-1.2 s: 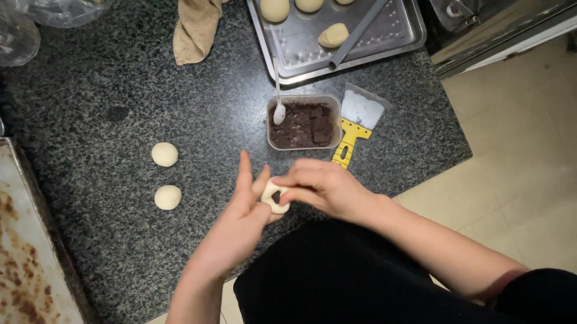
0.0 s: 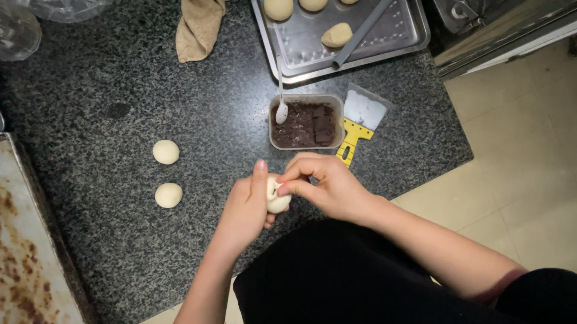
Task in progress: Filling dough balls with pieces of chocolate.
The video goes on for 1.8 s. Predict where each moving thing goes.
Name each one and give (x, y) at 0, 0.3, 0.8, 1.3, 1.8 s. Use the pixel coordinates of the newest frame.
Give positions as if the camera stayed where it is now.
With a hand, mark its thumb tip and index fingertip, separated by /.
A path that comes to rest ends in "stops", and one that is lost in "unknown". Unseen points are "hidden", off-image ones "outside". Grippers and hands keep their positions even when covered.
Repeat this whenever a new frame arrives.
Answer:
chocolate-filled dough ball: (277, 195) (271, 197) (268, 177) (263, 196) (261, 212)
left hand: (258, 161)/(286, 189) (256, 160)/(281, 200) (238, 158)/(280, 165) (233, 161)/(277, 200) (237, 163)/(282, 223)
right hand: (279, 194)/(280, 187) (275, 207)/(279, 189) (281, 186)/(280, 163) (268, 203)/(273, 183) (270, 226)/(277, 198)

